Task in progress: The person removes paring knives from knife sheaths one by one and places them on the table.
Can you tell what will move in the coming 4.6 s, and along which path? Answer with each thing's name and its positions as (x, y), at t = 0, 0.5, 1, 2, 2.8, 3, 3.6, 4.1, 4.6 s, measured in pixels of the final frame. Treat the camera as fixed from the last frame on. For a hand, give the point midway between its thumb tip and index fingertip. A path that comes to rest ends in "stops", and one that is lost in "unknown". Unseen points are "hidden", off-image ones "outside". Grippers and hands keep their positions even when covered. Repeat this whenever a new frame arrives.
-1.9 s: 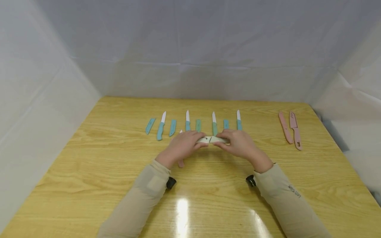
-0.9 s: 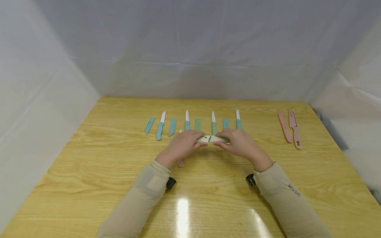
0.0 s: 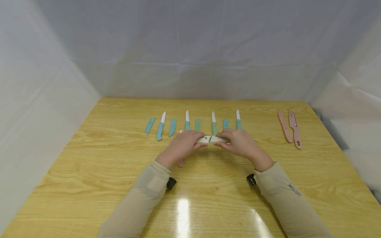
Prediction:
cream knife with steel blade: (214, 139) (214, 139) (214, 139) (217, 137) (218, 137) (218, 137) (222, 135) (224, 134) (226, 133)
cream knife sheath: (201, 139) (201, 139) (201, 140) (198, 138) (197, 137) (197, 137) (194, 135) (192, 135) (191, 134)
left hand: (202, 140) (202, 140) (202, 140) (198, 138) (198, 138) (197, 138) (194, 135) (192, 135) (191, 133)
right hand: (210, 141) (210, 140) (210, 141) (214, 138) (215, 138) (216, 138) (219, 136) (222, 135) (224, 134)

